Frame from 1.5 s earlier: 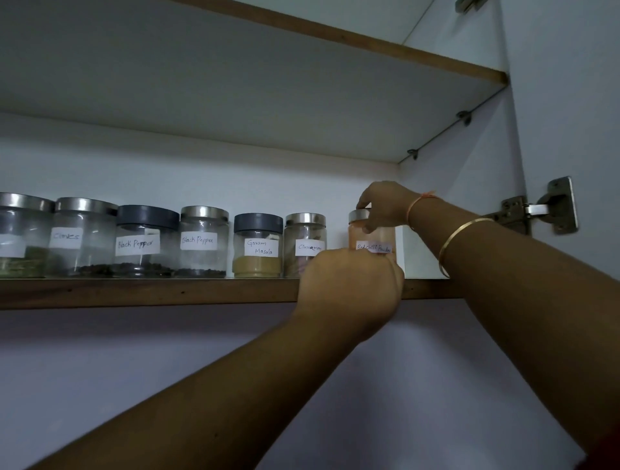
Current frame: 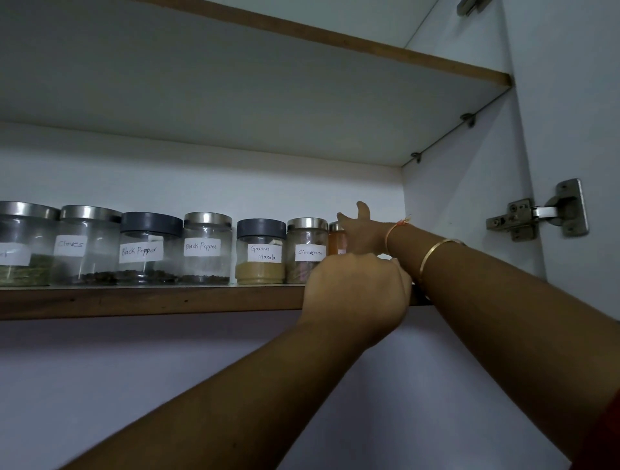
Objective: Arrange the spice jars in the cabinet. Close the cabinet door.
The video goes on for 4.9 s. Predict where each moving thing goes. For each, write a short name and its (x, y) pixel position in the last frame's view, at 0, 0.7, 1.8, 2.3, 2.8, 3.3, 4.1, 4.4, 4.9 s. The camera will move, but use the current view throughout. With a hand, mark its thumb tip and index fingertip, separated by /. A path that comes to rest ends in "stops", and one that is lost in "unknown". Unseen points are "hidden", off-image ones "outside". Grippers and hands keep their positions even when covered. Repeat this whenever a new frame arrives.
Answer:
wooden cabinet door with white inner face: (576, 141) (576, 141) (576, 141) outside outside outside outside (406, 22) (394, 92)
left hand: (375, 274)/(364, 297) (390, 287)/(376, 279) unknown
right hand: (341, 252)/(343, 216) (394, 227)/(369, 220) unknown

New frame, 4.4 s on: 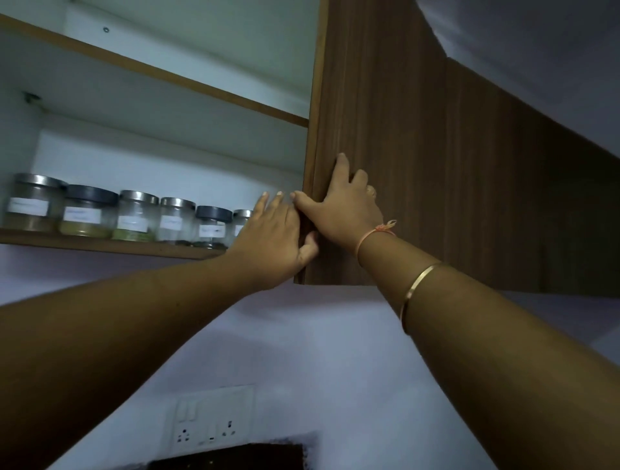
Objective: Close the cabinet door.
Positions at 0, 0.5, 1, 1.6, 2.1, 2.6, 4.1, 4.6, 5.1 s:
wooden cabinet door with white inner face: (380, 141) (370, 159) (360, 173) (366, 160) stops
wooden cabinet door with white inner face: hidden hidden hidden outside outside outside hidden outside (127, 79)
left hand: (313, 233)/(298, 199) (263, 236)/(253, 221) (261, 238)/(258, 233) (265, 235)/(258, 200) (220, 225)/(217, 148) outside unknown
right hand: (294, 190)/(341, 149) (258, 207)/(297, 170) (255, 208)/(293, 176) (268, 206)/(289, 181) (230, 156)/(254, 171) unknown

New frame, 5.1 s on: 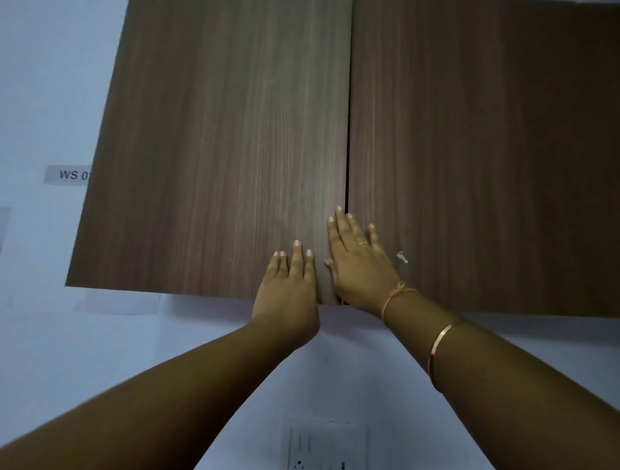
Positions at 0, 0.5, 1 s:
wooden cabinet door with white inner face: (223, 145) (222, 165) (222, 165)
left hand: (314, 290)/(309, 239) (306, 289)/(306, 255) (301, 257)/(295, 224)
right hand: (327, 254)/(332, 212) (312, 265)/(333, 223) (314, 264)/(332, 222)

